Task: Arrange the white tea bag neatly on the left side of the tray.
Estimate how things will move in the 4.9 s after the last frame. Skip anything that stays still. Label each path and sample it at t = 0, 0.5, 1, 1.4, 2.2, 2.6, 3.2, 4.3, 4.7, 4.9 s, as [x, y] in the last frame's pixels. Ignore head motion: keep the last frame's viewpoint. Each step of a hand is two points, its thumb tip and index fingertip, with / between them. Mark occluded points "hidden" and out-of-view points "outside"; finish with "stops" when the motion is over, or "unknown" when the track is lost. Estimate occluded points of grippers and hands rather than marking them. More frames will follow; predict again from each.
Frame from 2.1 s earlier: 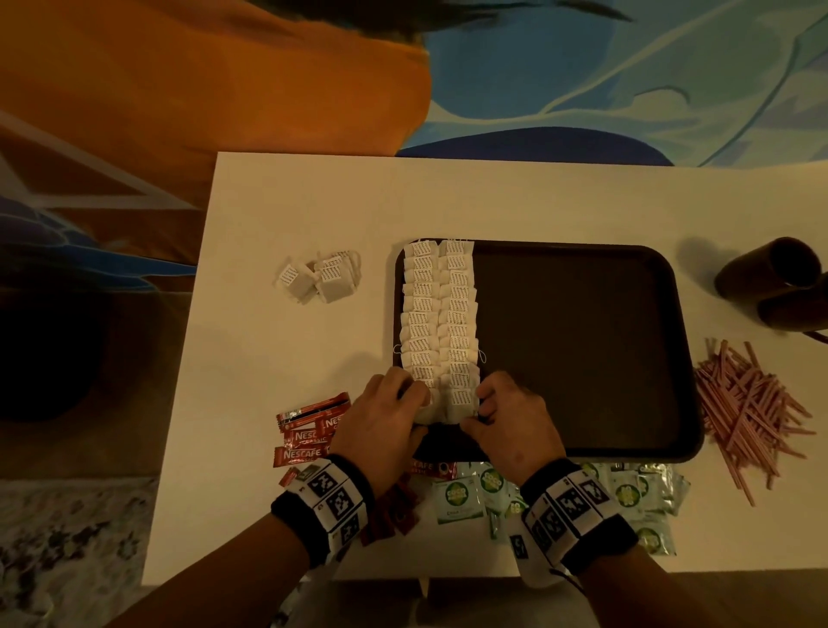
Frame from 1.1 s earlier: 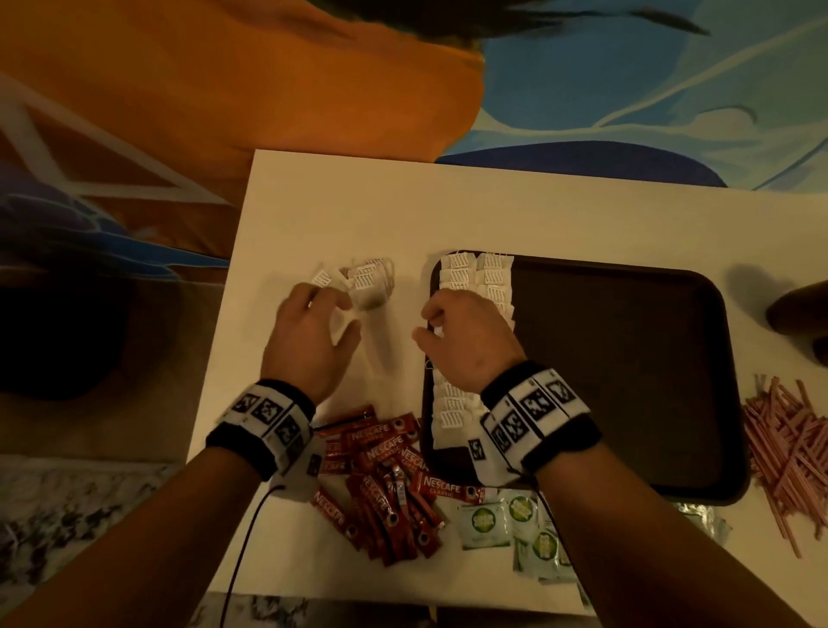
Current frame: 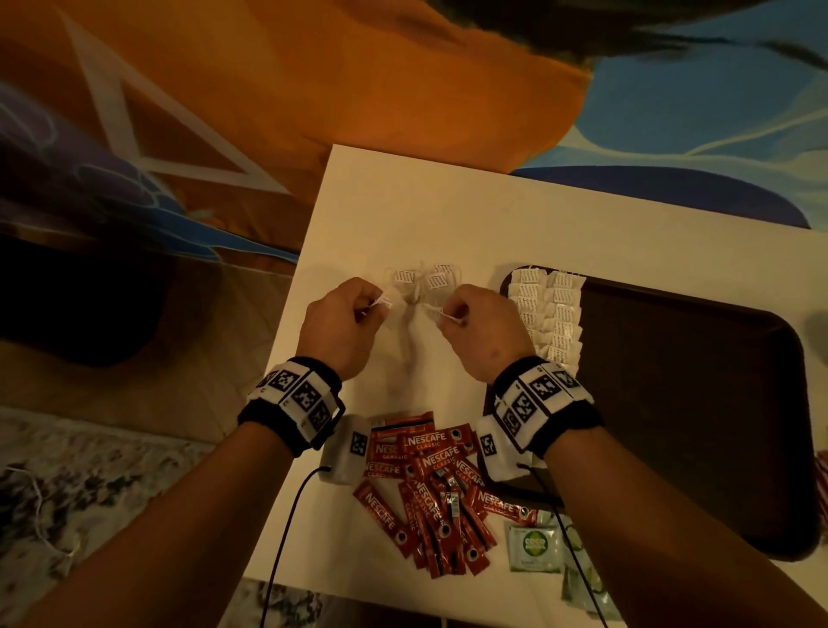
white tea bag: [383, 304] [481, 390] [527, 456] [524, 461] [523, 465] [525, 464] [522, 464] [521, 441] [512, 440] [512, 440]
white tea bag: [436, 312] [545, 390] [569, 456] [563, 469] [558, 472] [557, 470] [553, 470] [546, 448] [554, 451] [554, 451]
left hand: [384, 304]/[380, 299] [470, 382]/[477, 379] [524, 452]/[533, 444] [520, 449]/[530, 444] [520, 443]/[531, 445] [523, 447]/[529, 443] [522, 465]/[516, 454] [522, 447]/[528, 433] [508, 415]/[510, 402] [512, 372]/[519, 350]
right hand: [439, 315]/[445, 315] [551, 387]/[552, 379] [576, 452]/[569, 444] [571, 461]/[567, 450] [572, 460]/[571, 448] [567, 460]/[573, 443] [560, 480]/[571, 477] [545, 461]/[548, 445] [584, 392]/[597, 367] [582, 364]/[599, 335]

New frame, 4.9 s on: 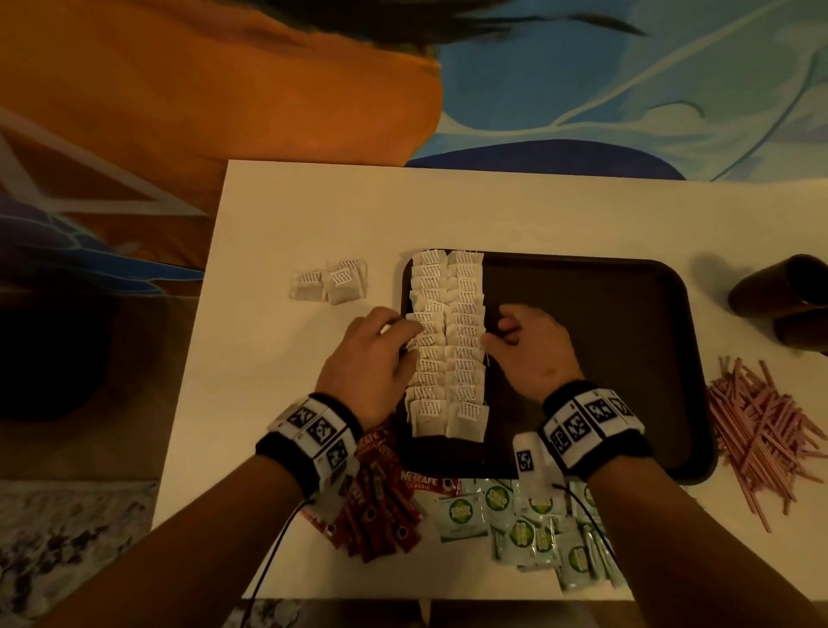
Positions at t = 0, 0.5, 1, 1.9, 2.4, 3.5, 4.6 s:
white tea bag: [308, 285] [308, 285] [308, 285] [327, 311] [338, 326] [325, 346] [428, 448]
white tea bag: [344, 284] [344, 284] [344, 284] [344, 284] [361, 323] [447, 365] [472, 461]
left hand: [414, 352]/[420, 330] [424, 296]/[424, 291] [416, 299]/[414, 299] [330, 291]/[328, 271] [346, 340]/[347, 321] [321, 349]/[319, 334] [432, 436]/[435, 435]
right hand: [483, 334]/[499, 305] [467, 327]/[480, 329] [462, 324]/[470, 327] [395, 302]/[401, 280] [365, 334]/[360, 309] [450, 363]/[451, 364] [474, 451]/[471, 450]

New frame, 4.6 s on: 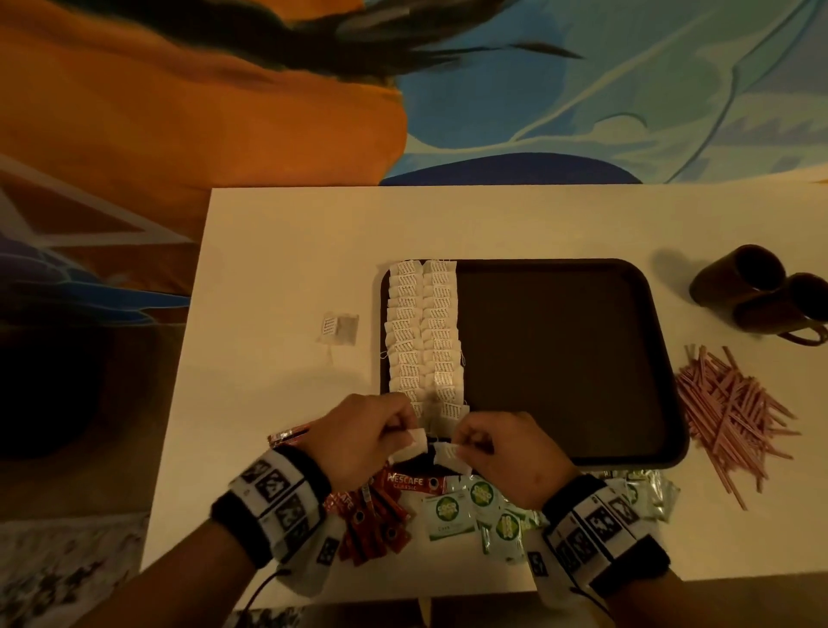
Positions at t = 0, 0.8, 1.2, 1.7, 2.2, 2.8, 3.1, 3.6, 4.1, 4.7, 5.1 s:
white tea bag: [452, 456] [456, 436] [454, 435] [450, 437] [447, 431] [441, 440] [441, 440] [441, 440] hidden hidden hidden
white tea bag: [338, 329] [338, 329] [338, 329] [338, 329] [338, 329] [338, 329] [347, 329] [433, 411] [433, 449] [436, 442] [436, 439]
left hand: [413, 434]/[415, 433] [418, 433]/[423, 432] [416, 426]/[418, 426] [414, 434]/[410, 421] [410, 444]/[411, 429] [333, 323]/[308, 312] [346, 329]/[337, 320] [432, 417]/[437, 400] [414, 449]/[416, 430] [428, 453]/[434, 413] [425, 450]/[434, 413]
right hand: [455, 448]/[452, 447] [463, 430]/[459, 417] [462, 429]/[461, 413] [457, 429]/[462, 407] [451, 448]/[447, 434] [444, 414]/[443, 405] [435, 415]/[431, 407] [438, 415]/[437, 397] [445, 449]/[446, 440] [444, 456]/[451, 435] [442, 451]/[446, 440]

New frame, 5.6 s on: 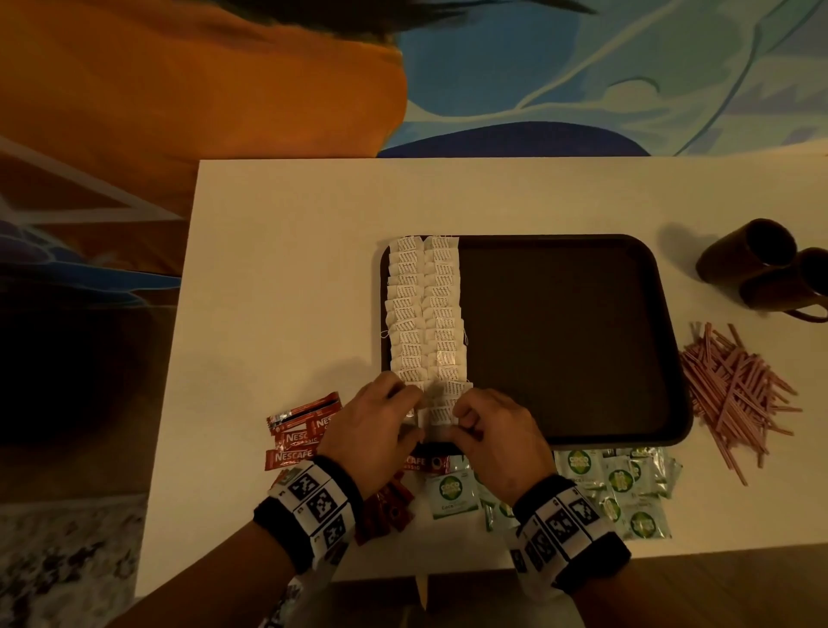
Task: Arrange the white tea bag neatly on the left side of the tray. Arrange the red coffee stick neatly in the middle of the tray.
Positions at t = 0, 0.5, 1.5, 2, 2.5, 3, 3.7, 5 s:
pile of red coffee sticks: [383, 500] [383, 500] [383, 500] [383, 500] [383, 500] [305, 502] [308, 459] [349, 450]
left hand: [421, 430]/[423, 402] [412, 419]/[410, 393] [407, 390]/[399, 338] [405, 393]/[400, 340] [325, 410]/[327, 379] [328, 509]/[307, 398] [323, 462]/[318, 394] [293, 423]/[289, 402]
right hand: [445, 430]/[454, 420] [461, 402]/[472, 384] [465, 363]/[473, 345] [461, 354]/[466, 333] [486, 416]/[481, 400] [368, 465]/[361, 413] [349, 467]/[335, 398] [335, 399]/[329, 381]

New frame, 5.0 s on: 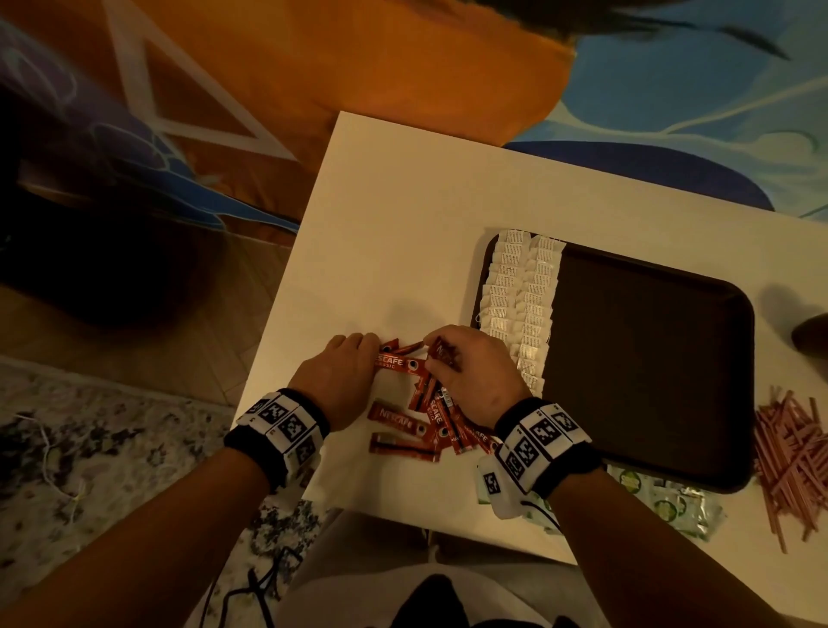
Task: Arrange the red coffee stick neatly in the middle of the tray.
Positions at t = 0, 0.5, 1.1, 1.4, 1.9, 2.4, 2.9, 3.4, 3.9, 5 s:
pile of red coffee sticks: [433, 408] [449, 431] stops
bunch of red coffee sticks: [392, 359] [384, 339] [425, 357] [458, 352] [525, 348] [573, 306] [589, 289] [589, 278] [514, 286] [536, 283]
red Nescafe coffee stick: hidden hidden hidden hidden [545, 345] [613, 326] [663, 321] [658, 308] [603, 274] [596, 263]
left hand: [379, 370]/[377, 351] [373, 356]/[367, 360] [436, 360]/[433, 365] [470, 358]/[479, 363] [547, 363]/[551, 355] [588, 335]/[582, 342] [610, 311]/[589, 329] [611, 298]/[581, 316] [534, 298]/[517, 316] [554, 298]/[538, 315]
right hand: [427, 360]/[424, 342] [447, 338]/[441, 335] [425, 326]/[437, 298] [467, 330]/[471, 306] [548, 341]/[567, 309] [634, 327]/[634, 317] [633, 330]/[636, 313] [664, 318]/[655, 315] [617, 274]/[628, 278] [593, 300]/[582, 268]

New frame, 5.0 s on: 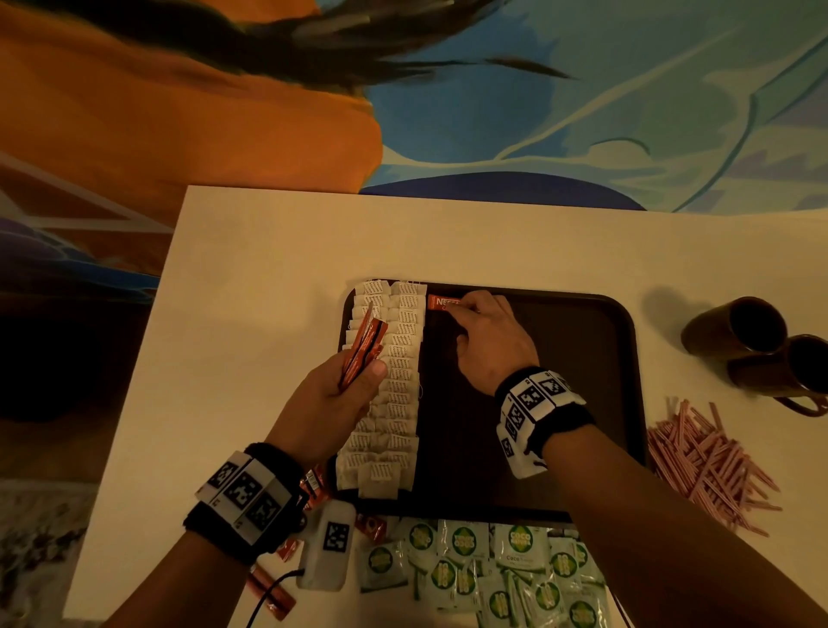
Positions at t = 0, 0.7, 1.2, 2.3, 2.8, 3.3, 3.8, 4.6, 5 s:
bunch of red coffee sticks: [364, 348] [378, 345] [420, 362] [400, 325] [386, 323] [363, 333] [364, 341] [367, 341] [402, 356]
red Nescafe coffee stick: hidden hidden hidden [448, 354] [455, 346] [465, 338] [451, 324] [449, 319] hidden
left hand: [380, 363]/[376, 380] [397, 358]/[388, 375] [436, 378]/[428, 394] [429, 346]/[424, 356] [417, 338]/[410, 358] [391, 345]/[382, 367] [389, 353]/[377, 380] [390, 354]/[378, 376] [421, 370]/[415, 388]
right hand: [464, 339]/[451, 307] [459, 322]/[449, 292] [436, 337]/[429, 303] [464, 343]/[470, 325] [488, 346]/[495, 330] [490, 340]/[486, 326] [471, 356]/[457, 327] [463, 350]/[451, 321] [429, 342]/[424, 310]

